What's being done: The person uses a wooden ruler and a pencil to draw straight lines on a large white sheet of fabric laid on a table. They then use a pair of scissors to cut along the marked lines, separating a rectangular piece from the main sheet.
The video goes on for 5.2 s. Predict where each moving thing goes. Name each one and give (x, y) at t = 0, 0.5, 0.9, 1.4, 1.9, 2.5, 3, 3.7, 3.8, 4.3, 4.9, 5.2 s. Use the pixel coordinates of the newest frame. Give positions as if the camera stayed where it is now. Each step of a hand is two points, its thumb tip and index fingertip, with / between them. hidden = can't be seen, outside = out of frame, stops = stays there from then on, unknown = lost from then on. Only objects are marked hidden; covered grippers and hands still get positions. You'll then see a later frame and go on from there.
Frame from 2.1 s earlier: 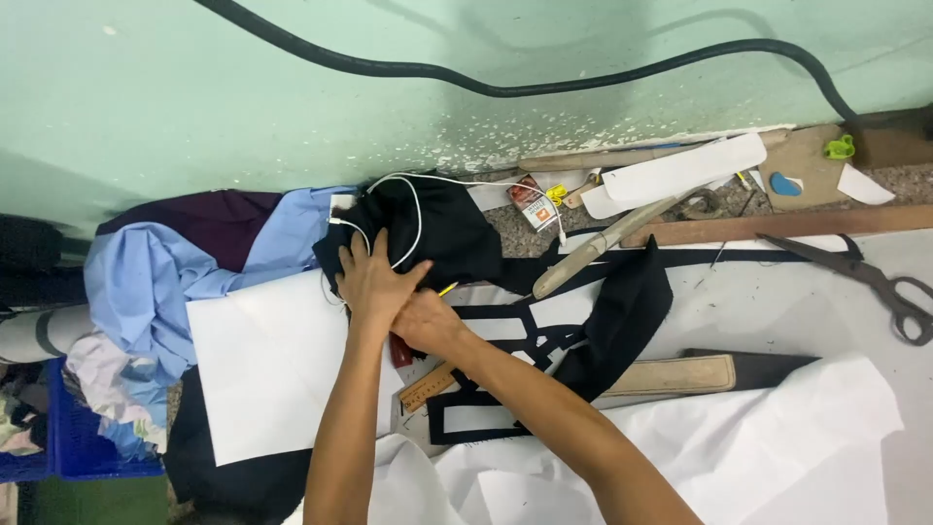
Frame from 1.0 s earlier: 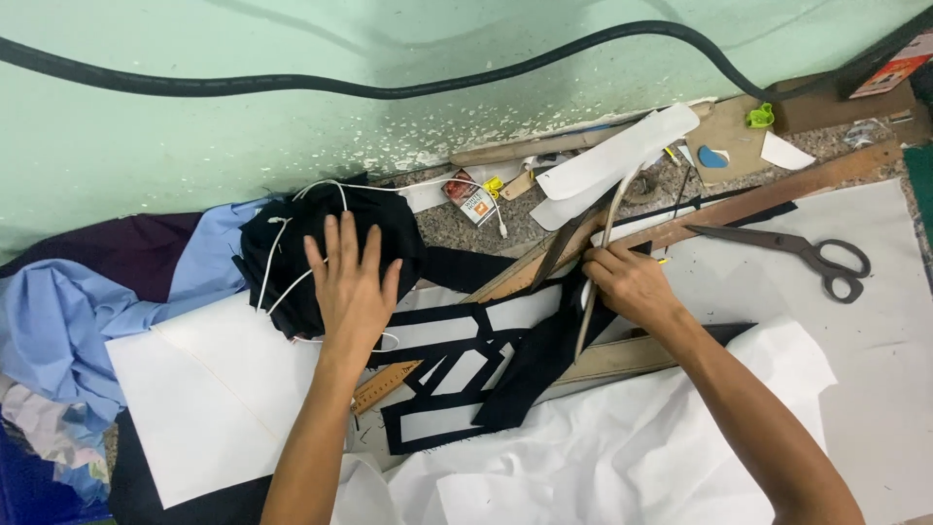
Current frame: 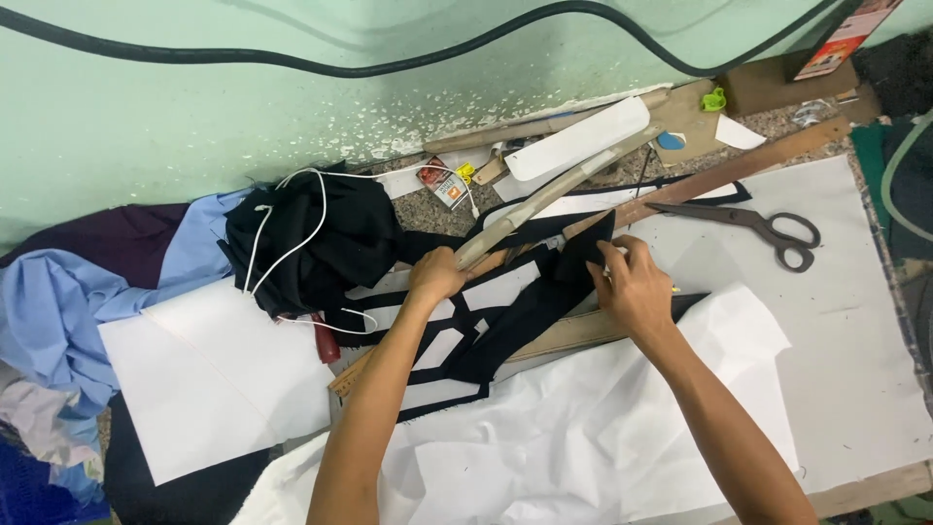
large white fabric sheet: (554, 430) (554, 430) (554, 430) (485, 483) (483, 513) (457, 439) (474, 402) stops
yellow pencil: (671, 289) (687, 339) (696, 360) (548, 477) (590, 375) (642, 250) (787, 464) (669, 405) (678, 400) (668, 393) (668, 397) (664, 405)
wide cardboard collar template: hidden hidden (440, 213) (333, 324) (389, 498) (405, 457) (530, 499) (627, 444) (624, 446) (605, 416) (615, 423) (617, 433)
narrow cardboard strip template: (554, 193) (561, 177) (566, 159) stops
short black and white pointed fabric piece: (376, 316) (383, 287) (328, 289) outside outside outside outside (598, 519) (581, 512) outside outside (563, 453)
long black and white collar piece: (605, 204) (605, 204) (609, 203) (577, 197) stops
left hand: (470, 275)/(453, 266) (454, 228)/(441, 228) (428, 231)/(397, 201) (224, 453)/(244, 481) outside outside outside (532, 468)/(508, 426) (529, 466)/(503, 427) outside (338, 441)/(340, 450) (501, 225)/(499, 220)
right hand: (592, 261)/(601, 242) (614, 313)/(615, 300) (619, 334)/(618, 322) (485, 514)/(468, 487) (542, 453)/(557, 437) (560, 317)/(559, 313) (756, 461)/(761, 438) (658, 462)/(659, 420) (657, 468)/(662, 415) (652, 451)/(667, 419) (649, 453)/(664, 423) (648, 458)/(660, 432)

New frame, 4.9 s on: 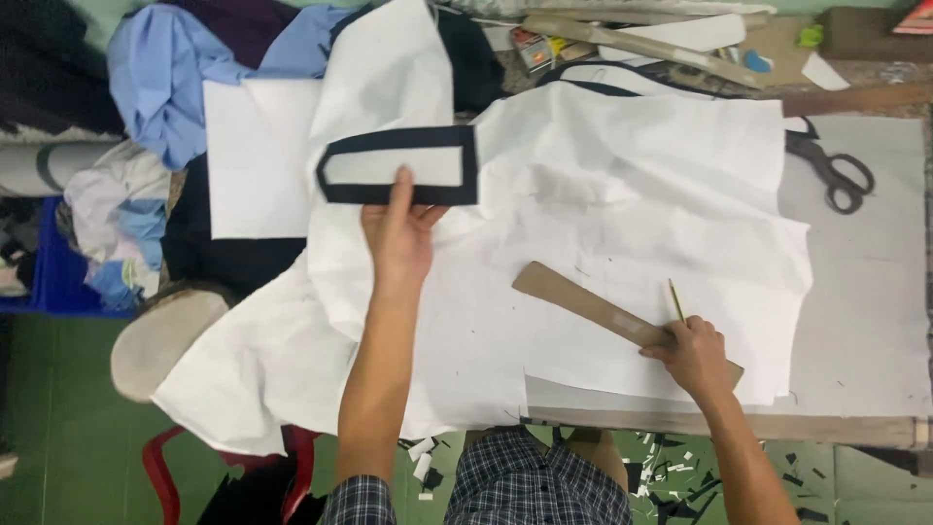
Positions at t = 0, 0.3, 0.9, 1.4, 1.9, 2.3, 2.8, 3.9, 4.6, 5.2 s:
yellow pencil: (678, 305) (673, 310) (692, 315) (864, 377) (798, 385) (813, 386) (820, 394) (795, 384) (698, 350) outside
wide cardboard collar template: (620, 321) (620, 327) (666, 342) (663, 368) (657, 369) (656, 371) (657, 375) (650, 369) (648, 367) (639, 368)
short black and white pointed fabric piece: (398, 166) (577, 38) hidden hidden hidden hidden hidden hidden hidden hidden
left hand: (406, 164)/(403, 179) (592, 36)/(586, 48) (582, 323)/(579, 323) (595, 370)/(608, 367) (588, 385)/(601, 373) (648, 409)/(618, 365) (650, 409)/(621, 368) (766, 427)/(747, 384) (775, 425)/(743, 394) (687, 409)/(735, 381)
right hand: (645, 350)/(667, 330) (643, 353)/(661, 334) (696, 349)/(692, 344) (792, 402)/(842, 362) (742, 401)/(763, 388) (752, 402)/(778, 377) (784, 399)/(788, 380) (787, 382)/(790, 382) (705, 353)/(691, 346) outside

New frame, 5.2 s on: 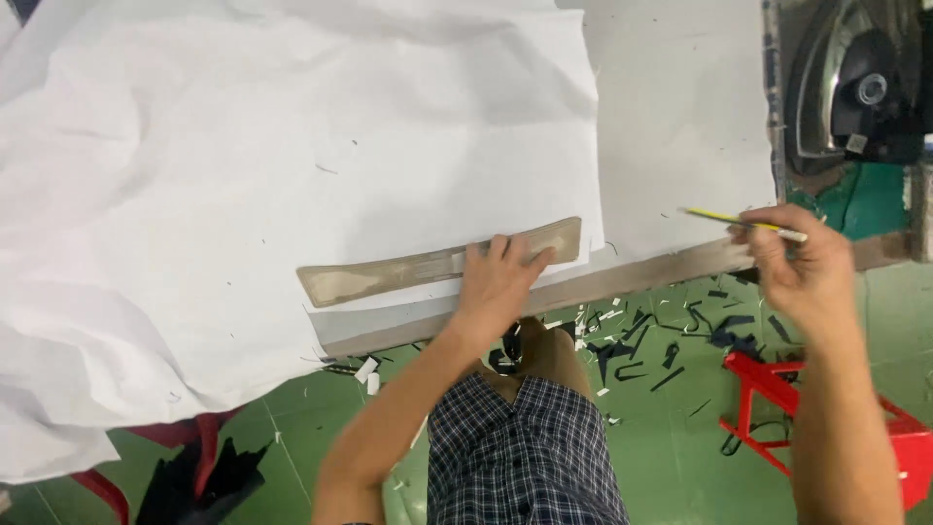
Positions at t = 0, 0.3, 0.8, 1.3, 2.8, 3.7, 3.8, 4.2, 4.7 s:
yellow pencil: (744, 223) (480, 305) (437, 350) (673, 206) (264, 294) (354, 313) (356, 315) (389, 306) (659, 262)
wide cardboard collar template: (440, 265) (444, 256) (508, 252) (437, 263) (442, 259) (458, 262) (461, 263) (460, 262) (447, 247)
left hand: (504, 295)/(550, 249) (469, 262)/(549, 250) (473, 247)/(547, 245) (456, 292)/(484, 241) (397, 277)/(327, 277) (359, 283)/(396, 282) (360, 281)/(397, 281) (363, 281)/(400, 274) (384, 281)/(371, 273)
right hand: (750, 233)/(742, 221) (468, 311)/(467, 298) (422, 304)/(423, 305) (677, 202)/(674, 202) (257, 296)/(271, 297) (342, 317)/(341, 310) (348, 318)/(347, 311) (389, 304)/(389, 297) (667, 260)/(663, 261)

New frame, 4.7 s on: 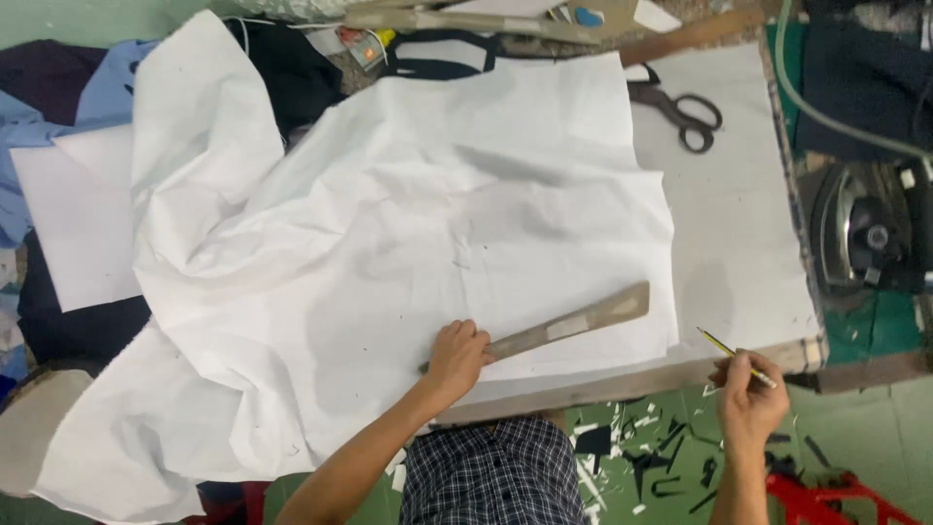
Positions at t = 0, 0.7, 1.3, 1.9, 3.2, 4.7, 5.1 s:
yellow pencil: (736, 357) (480, 55) (659, 35) (721, 85) (630, 487) (691, 365) (686, 361)
wooden ruler: (692, 35) (692, 35) (702, 34) hidden (622, 387) (661, 366) (660, 364)
wide cardboard collar template: (542, 334) outside outside outside hidden hidden hidden
left hand: (495, 357)/(484, 350) (405, 175)/(389, 140) (465, 240)/(463, 208) (512, 254)/(512, 240) (647, 395)/(642, 322) (663, 387)/(656, 312) (662, 386)/(657, 313)
right hand: (744, 355)/(738, 357) (461, 112)/(474, 72) (662, 62)/(661, 59) (711, 127)/(695, 90) (619, 499)/(617, 481) (676, 356)/(675, 362) (671, 350)/(672, 356)

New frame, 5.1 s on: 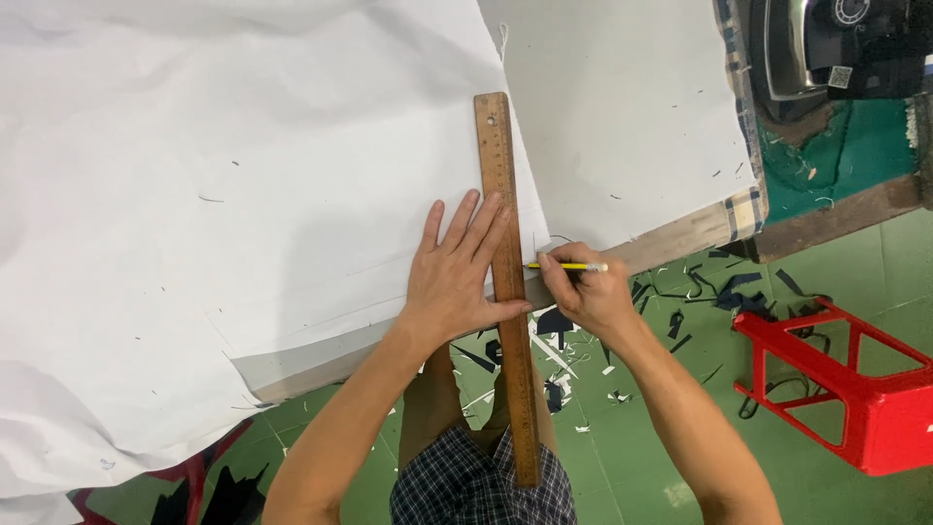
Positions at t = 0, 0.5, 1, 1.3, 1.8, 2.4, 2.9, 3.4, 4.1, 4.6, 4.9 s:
yellow pencil: (566, 265) (562, 266) (584, 387) (496, 441) (365, 409) (291, 339) (332, 372) (554, 362) (603, 70) (567, 54) (567, 54)
wooden ruler: (509, 289) (506, 288) (498, 307) (407, 350) (200, 410) (199, 395) (202, 403) (491, 216) (664, 62) stops
left hand: (533, 307)/(511, 209) (534, 306)/(511, 209) (530, 322)/(499, 212) (441, 369)/(388, 259) (268, 391)/(200, 317) (268, 387)/(197, 317) (271, 387)/(197, 317) (246, 414)/(139, 393) (379, 273)/(305, 235) (259, 299)/(186, 275) (335, 235)/(291, 182)
right hand: (545, 255)/(548, 262) (536, 257)/(537, 266) (562, 377)/(553, 359) (477, 448)/(476, 429) (333, 426)/(336, 407) (253, 347)/(258, 345) (297, 386)/(302, 383) (504, 369)/(536, 357) (634, 33)/outside outside (606, 107)/(670, 35)

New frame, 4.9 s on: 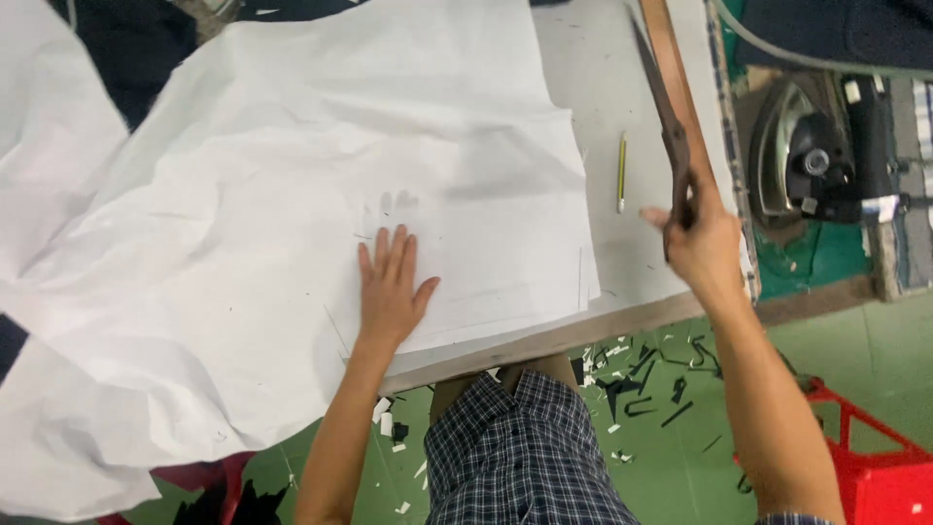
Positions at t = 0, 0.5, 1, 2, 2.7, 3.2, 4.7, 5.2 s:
large dark scissors: (675, 143) (607, 411) (583, 395) (577, 381) (575, 381) (580, 383) (546, 390) (534, 347)
left hand: (439, 274)/(416, 234) (570, 294)/(582, 256) (566, 287)/(578, 251) (565, 288)/(577, 250) (564, 287)/(576, 250) (564, 286)/(576, 250) (495, 282)/(498, 251) (502, 265)/(502, 230)
right hand: (643, 212)/(687, 173) (610, 457)/(595, 439) (583, 431)/(566, 422) (570, 415)/(560, 405) (569, 417)/(560, 411) (576, 417)/(564, 408) (557, 423)/(534, 428) (536, 385)/(525, 390)

